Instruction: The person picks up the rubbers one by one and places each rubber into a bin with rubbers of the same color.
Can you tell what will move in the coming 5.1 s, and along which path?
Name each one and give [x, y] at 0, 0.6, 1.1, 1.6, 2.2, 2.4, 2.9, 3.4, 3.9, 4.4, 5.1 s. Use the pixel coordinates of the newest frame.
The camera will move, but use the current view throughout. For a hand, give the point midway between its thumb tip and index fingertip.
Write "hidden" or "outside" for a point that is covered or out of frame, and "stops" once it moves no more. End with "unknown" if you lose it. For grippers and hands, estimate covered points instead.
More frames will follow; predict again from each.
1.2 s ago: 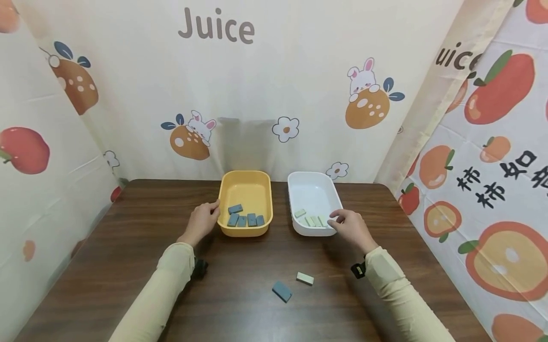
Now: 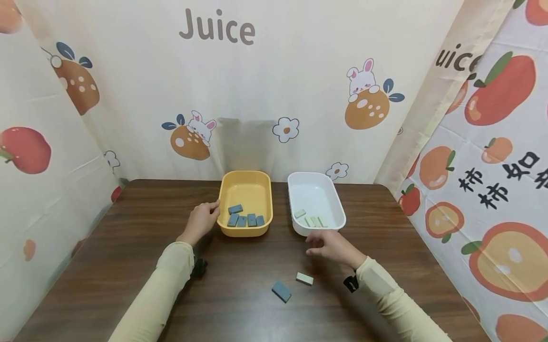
light green rubber eraser: [305, 278] [305, 278] [303, 279] [303, 278] [300, 269] [299, 268] [301, 264] [301, 258] [303, 251] [305, 242] [309, 226]
right hand: [308, 250] [302, 274] [299, 283] [300, 282] [299, 273] [298, 272] [299, 267] [300, 261] [302, 254] [304, 244] [307, 228]

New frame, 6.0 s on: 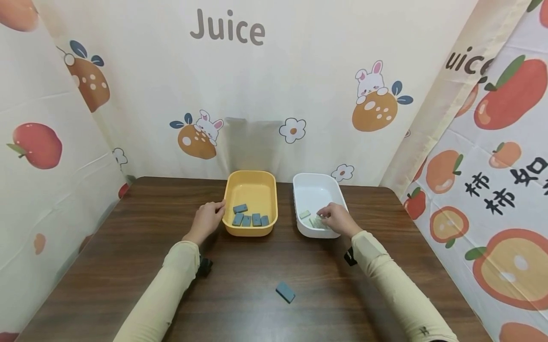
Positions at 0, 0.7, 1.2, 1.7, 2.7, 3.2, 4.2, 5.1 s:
right hand: [320, 219] [321, 213] [318, 212] [317, 211] [331, 207] [346, 209] [350, 217] [351, 218]

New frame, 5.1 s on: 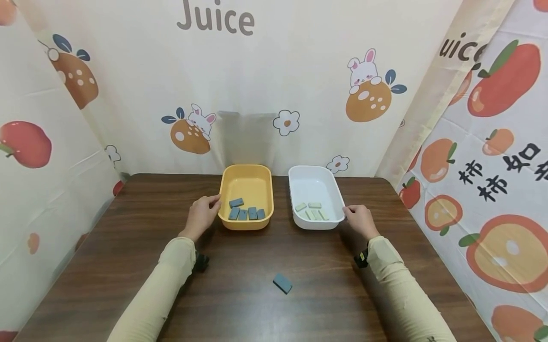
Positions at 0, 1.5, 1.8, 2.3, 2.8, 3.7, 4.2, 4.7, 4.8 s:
left hand: [219, 199] [234, 207] [239, 210] [246, 217] [254, 222] [270, 243] [280, 262] [286, 277] [287, 280]

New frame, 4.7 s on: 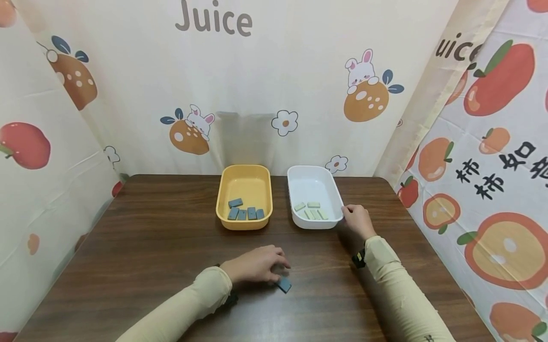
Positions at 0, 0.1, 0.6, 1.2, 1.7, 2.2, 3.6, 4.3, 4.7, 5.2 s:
blue-gray rubber eraser: [283, 283] [283, 283] [283, 283] [283, 283] [282, 284] [281, 283] [281, 279] [279, 269] [276, 259] [274, 251]
left hand: [285, 276] [286, 279] [287, 287] [286, 289] [284, 289] [283, 288] [283, 284] [281, 272] [279, 263] [275, 255]

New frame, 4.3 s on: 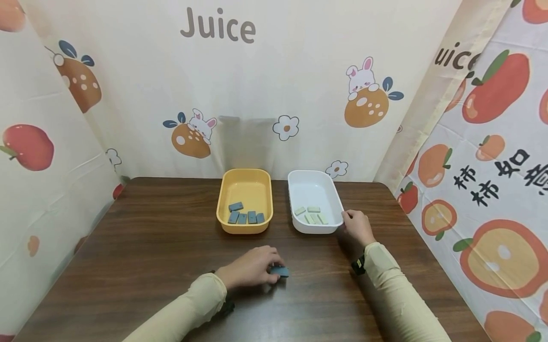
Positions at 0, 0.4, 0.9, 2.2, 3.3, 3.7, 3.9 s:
blue-gray rubber eraser: [279, 272] [277, 262] [274, 254] [264, 238] [256, 223] [253, 219] [251, 216]
left hand: [281, 275] [279, 266] [276, 258] [266, 241] [256, 226] [253, 221] [252, 219]

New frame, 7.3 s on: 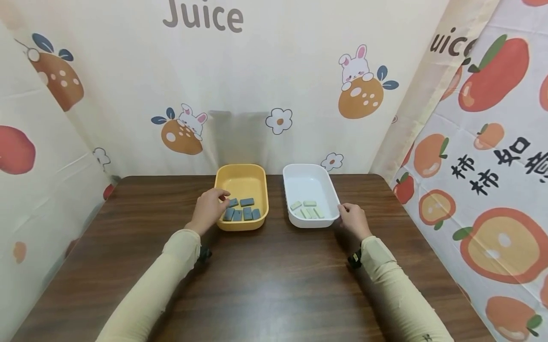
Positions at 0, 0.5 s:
left hand: [228, 199] [214, 201]

